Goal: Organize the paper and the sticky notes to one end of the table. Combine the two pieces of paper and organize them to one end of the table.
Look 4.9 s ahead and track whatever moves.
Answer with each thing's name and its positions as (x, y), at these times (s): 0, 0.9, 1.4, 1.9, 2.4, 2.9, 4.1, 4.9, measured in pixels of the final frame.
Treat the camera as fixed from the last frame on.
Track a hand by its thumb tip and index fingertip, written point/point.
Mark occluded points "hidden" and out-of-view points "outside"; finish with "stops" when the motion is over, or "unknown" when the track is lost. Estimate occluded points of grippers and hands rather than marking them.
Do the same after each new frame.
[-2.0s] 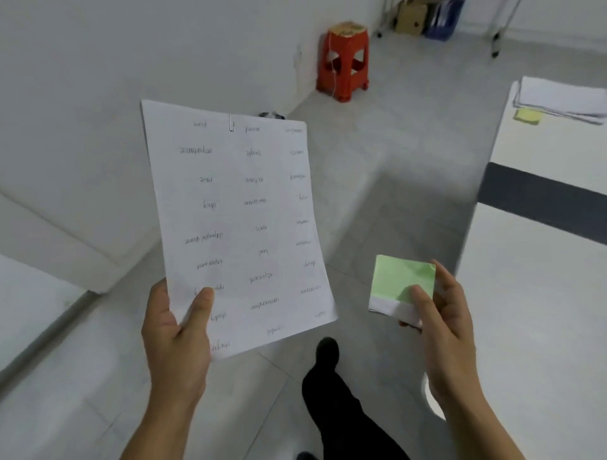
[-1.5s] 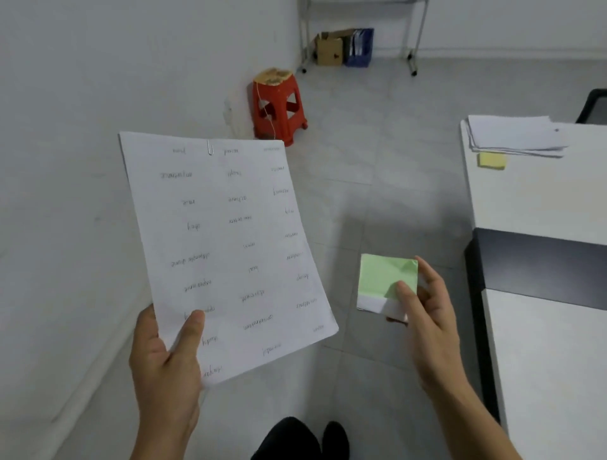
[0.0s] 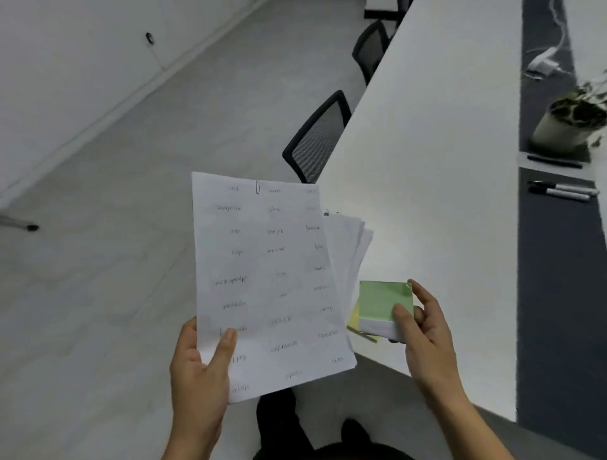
handwritten sheets with paper clip: (267, 285) (311, 266) (312, 268) (315, 266) (307, 246) (307, 246) hidden hidden
green sticky note pad: (385, 308) (364, 317) (358, 316) (364, 316) (366, 326) (366, 326) hidden hidden
left hand: (231, 328)/(223, 312) (285, 281)/(273, 274) (283, 284)/(270, 276) (288, 279)/(272, 263) (283, 222)/(287, 198) (381, 314)/(411, 282) unknown
right hand: (398, 308)/(404, 281) (372, 312)/(386, 303) (350, 306)/(382, 304) (353, 311)/(390, 306) (411, 320)/(438, 311) outside unknown

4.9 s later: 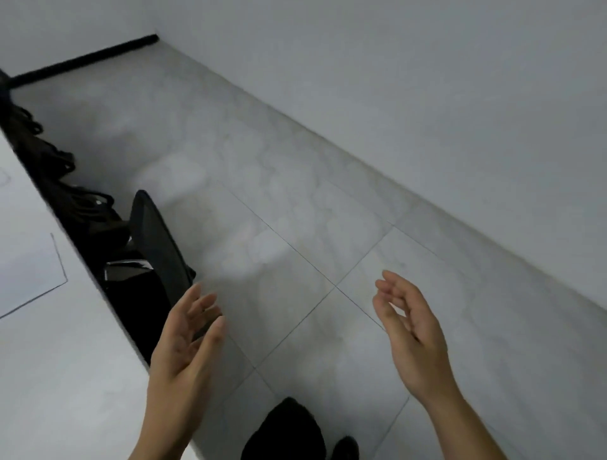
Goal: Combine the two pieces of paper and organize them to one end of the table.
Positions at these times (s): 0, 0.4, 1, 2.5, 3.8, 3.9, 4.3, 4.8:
printed document with yellow binder clip: (27, 275) (27, 275) (27, 275) (27, 275) (27, 275) (3, 285) (37, 294) (54, 274)
left hand: (223, 326)/(205, 285) (212, 161)/(193, 148) (140, 83)/(120, 77) outside outside outside (45, 259)/(60, 283) (66, 234)/(67, 247)
right hand: (378, 299)/(380, 274) (310, 138)/(309, 124) (200, 65)/(197, 58) outside outside outside outside outside

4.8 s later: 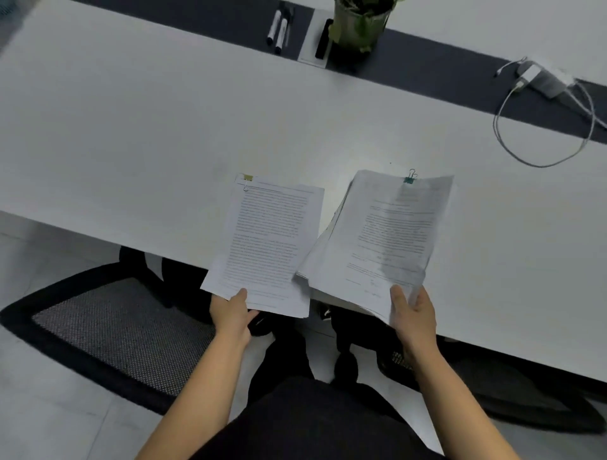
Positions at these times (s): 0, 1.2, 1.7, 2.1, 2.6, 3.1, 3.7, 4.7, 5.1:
printed document with green binder clip: (381, 242) outside outside outside outside outside outside outside outside
printed document with yellow binder clip: (267, 245) outside outside outside outside outside outside outside outside
left hand: (247, 289)/(237, 275) outside outside outside outside outside outside outside outside
right hand: (396, 286)/(395, 276) outside outside outside outside outside outside outside outside

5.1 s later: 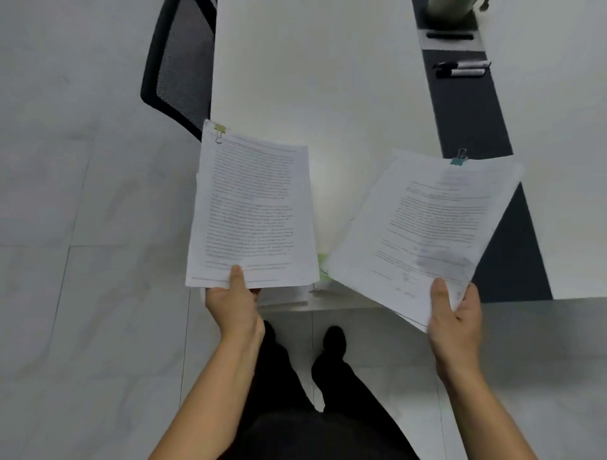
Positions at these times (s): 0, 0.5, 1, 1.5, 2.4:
printed document with green binder clip: (427, 232) (359, 226) (257, 233) (258, 234) (251, 231)
printed document with yellow binder clip: (252, 209) (249, 238) (200, 206) (200, 189) hidden
left hand: (238, 268)/(228, 258) (225, 295)/(211, 297) (196, 269)/(186, 269) (211, 199)/(203, 206) (220, 243)/(208, 238)
right hand: (438, 278)/(438, 274) (386, 263)/(383, 256) (293, 260)/(305, 257) (285, 217)/(306, 198) (281, 269)/(304, 240)

